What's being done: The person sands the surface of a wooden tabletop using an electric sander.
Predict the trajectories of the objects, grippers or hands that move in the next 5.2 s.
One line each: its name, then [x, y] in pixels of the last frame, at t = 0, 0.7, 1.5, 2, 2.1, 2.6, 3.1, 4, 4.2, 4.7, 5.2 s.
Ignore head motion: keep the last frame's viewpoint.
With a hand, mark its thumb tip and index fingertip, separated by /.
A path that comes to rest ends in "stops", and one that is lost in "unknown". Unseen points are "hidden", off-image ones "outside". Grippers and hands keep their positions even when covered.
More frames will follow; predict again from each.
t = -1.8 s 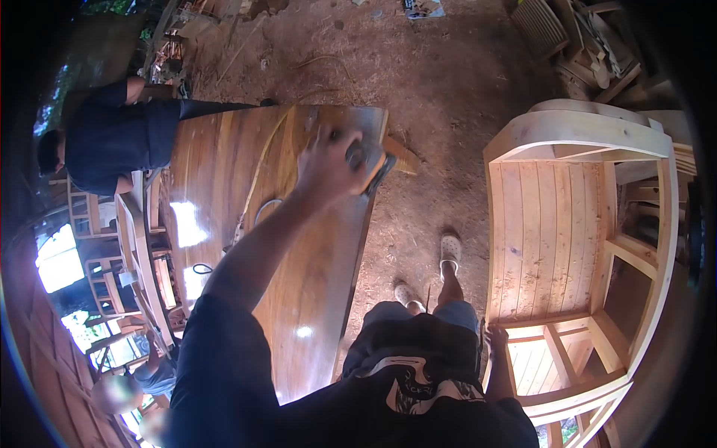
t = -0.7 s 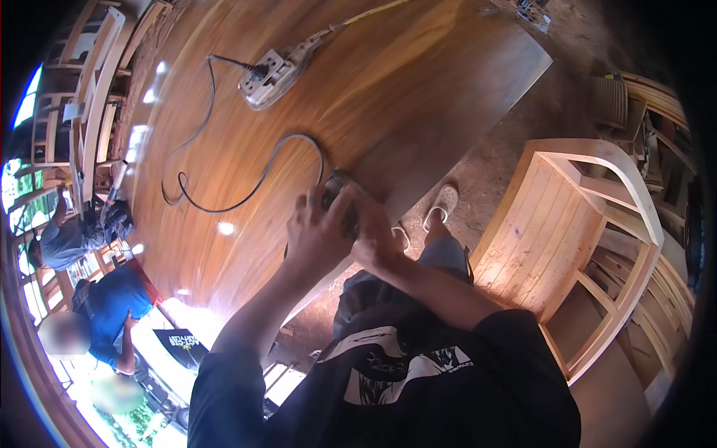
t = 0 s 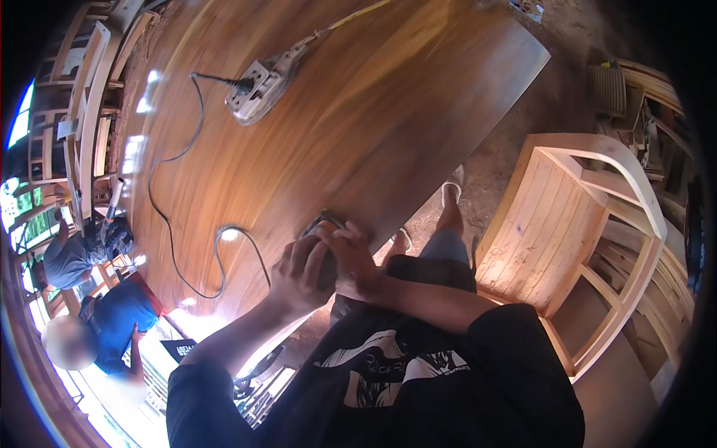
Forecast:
orange and black electric sander: [324, 249] [496, 58] outside [476, 31] [460, 45] [358, 153] [269, 253] [244, 235] [273, 190] [400, 56] outside
left hand: [334, 275]/[325, 240] [502, 73]/[506, 32] outside [472, 37]/[469, 2] [456, 55]/[453, 18] [350, 176]/[342, 133] [271, 265]/[253, 240] [250, 244]/[235, 215] [277, 200]/[269, 163] [406, 68]/[413, 25] outside
right hand: [319, 274]/[320, 230] [461, 80]/[495, 32] [483, 13]/outside [443, 57]/[456, 9] [428, 75]/[439, 25] [350, 185]/[335, 141] [279, 270]/[254, 235] [250, 251]/[234, 212] [272, 210]/[264, 161] [375, 85]/[389, 33] [440, 3]/outside

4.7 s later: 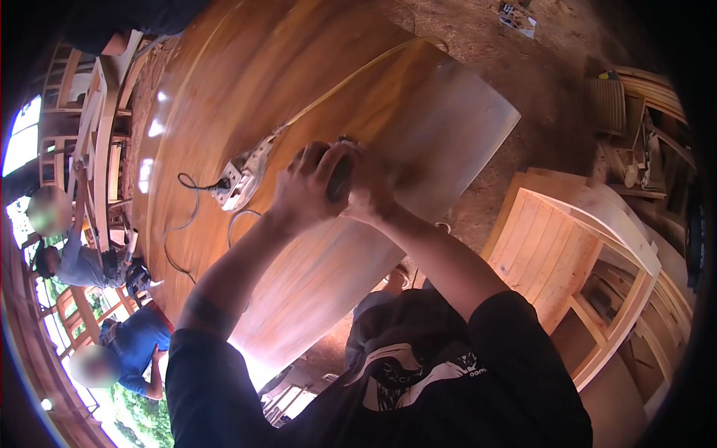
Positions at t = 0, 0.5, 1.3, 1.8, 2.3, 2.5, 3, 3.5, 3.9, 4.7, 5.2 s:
orange and black electric sander: [339, 174] [418, 56] [431, 36] [380, 123] [285, 250] [260, 288] [251, 355] [269, 321] [340, 233] [484, 66] [522, 107]
left hand: [343, 190]/[344, 147] [424, 68]/[427, 28] [434, 46]/[433, 7] [377, 143]/[375, 96] [283, 268]/[268, 238] [262, 303]/[244, 279] [257, 360]/[239, 350] [273, 329]/[259, 313] [340, 243]/[345, 212] [488, 75]/[504, 45] [519, 115]/[529, 81]
right hand: [324, 197]/[331, 145] [390, 85]/[406, 41] [409, 61]/[415, 19] [361, 153]/[365, 98] [283, 267]/[270, 234] [264, 299]/[247, 275] [267, 363]/[240, 345] [275, 329]/[258, 305] [326, 249]/[325, 203] [446, 88]/[472, 47] [483, 118]/[504, 86]

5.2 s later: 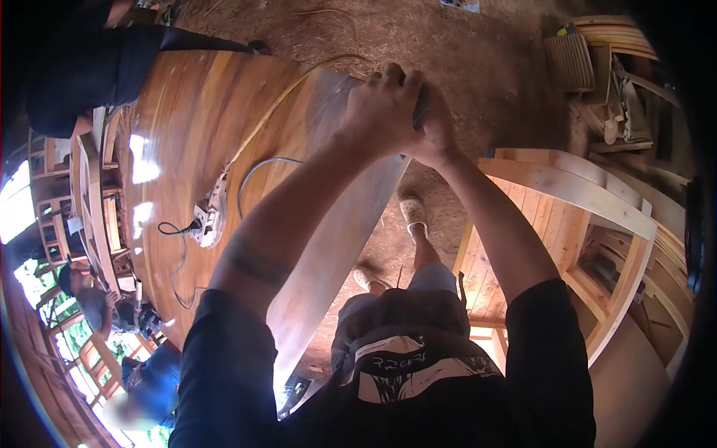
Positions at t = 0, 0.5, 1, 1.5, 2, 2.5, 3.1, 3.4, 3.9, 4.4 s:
orange and black electric sander: [418, 110] [341, 245] [272, 348] [262, 360] [301, 259] [374, 122] [290, 299] [258, 366] [246, 393] [254, 380]
black power cord: [183, 302] [183, 302] [183, 302] [183, 302] [183, 302] [183, 302] [183, 302] [183, 302] [183, 302] [234, 322]
left hand: [412, 122]/[416, 79] [337, 261]/[328, 222] [278, 360]/[259, 350] [266, 369]/[249, 360] [303, 276]/[288, 247] [370, 137]/[365, 97] [299, 315]/[280, 296] [263, 375]/[245, 366] [253, 393]/[239, 394] [256, 377]/[245, 375]
right hand: [381, 134]/[394, 94] [321, 259]/[319, 229] [285, 353]/[261, 342] [277, 363]/[253, 350] [298, 275]/[282, 247] [344, 157]/[351, 114] [297, 304]/[280, 282] [274, 369]/[262, 356] [256, 377]/[238, 376] [243, 324]/[236, 314]

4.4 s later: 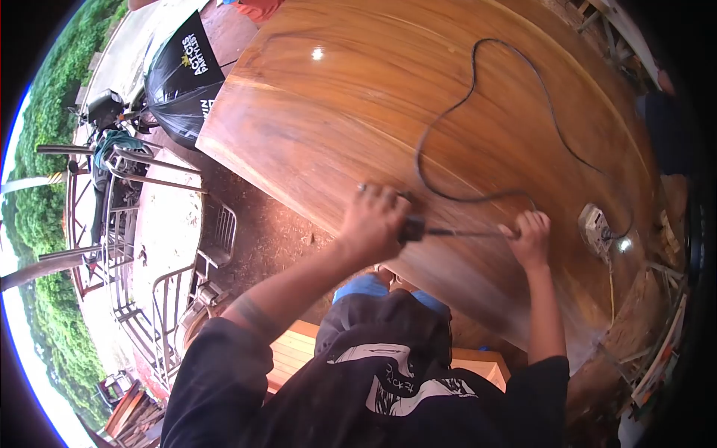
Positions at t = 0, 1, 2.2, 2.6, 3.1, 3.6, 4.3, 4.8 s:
orange and black electric sander: [394, 222] [225, 142] [283, 187] [393, 253] [464, 283] [413, 210] [267, 148] [219, 122]
black power cord: [493, 198] [415, 195] [471, 268] [491, 321] [512, 328] [500, 308] [453, 248] [424, 216]
left hand: [406, 230]/[406, 203] [226, 134]/[213, 135] [277, 181]/[268, 175] [390, 264]/[395, 250] [464, 302]/[474, 285] [416, 219]/[409, 193] [271, 143]/[258, 137] [225, 114]/[215, 111]
right hand: [501, 226]/[520, 227] [461, 215]/[468, 224] [555, 303]/[554, 310] [565, 323]/[558, 326] [563, 324]/[558, 325] [562, 322]/[557, 325] [524, 272]/[517, 284] [494, 248]/[490, 261]

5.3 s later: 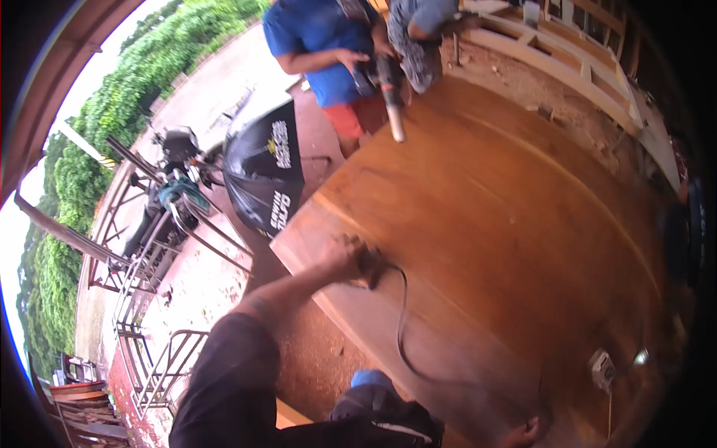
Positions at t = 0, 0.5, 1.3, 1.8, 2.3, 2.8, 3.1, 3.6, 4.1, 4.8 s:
orange and black electric sander: [367, 264] [437, 321] [533, 398] [454, 311] [333, 224] [312, 194] [345, 203] [468, 292] [554, 379] [580, 417]
black power cord: [448, 381] [484, 418] outside [523, 416] [481, 356] [467, 343] [483, 357] [525, 439] outside hidden

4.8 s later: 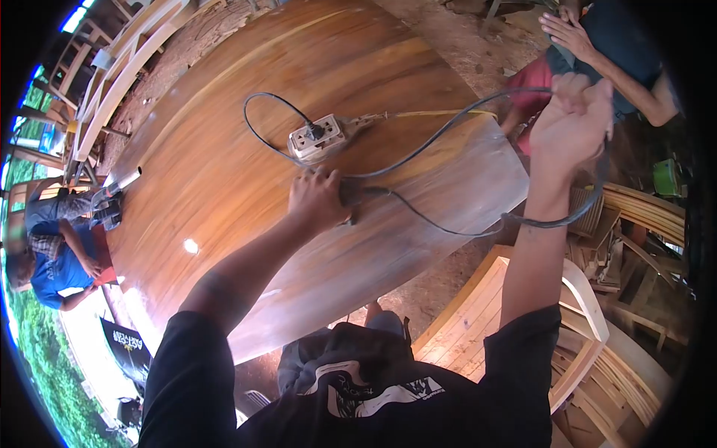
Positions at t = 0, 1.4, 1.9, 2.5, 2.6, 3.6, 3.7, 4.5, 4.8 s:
orange and black electric sander: [343, 196] [191, 291] [151, 331] [137, 343] [133, 340] [164, 299] [171, 292] [242, 224] [269, 202]
black power cord: [538, 222] [268, 263] [240, 328] [212, 289] [213, 289] [346, 270] [360, 273] [417, 290] [388, 288]
left hand: [349, 203]/[338, 180] [192, 290]/[182, 285] [150, 330]/[145, 328] [133, 340]/[131, 339] [129, 336]/[126, 334] [166, 303]/[157, 294] [174, 296]/[164, 286] [246, 234]/[240, 210] [268, 210]/[260, 188]
right hand: [603, 83]/[582, 112] [262, 221]/[275, 242] [214, 267]/[230, 280] [213, 275]/[224, 285] [224, 291]/[233, 296] [416, 271]/[424, 279] [433, 269]/[440, 275] [441, 302]/[456, 259] [332, 264]/[350, 211]

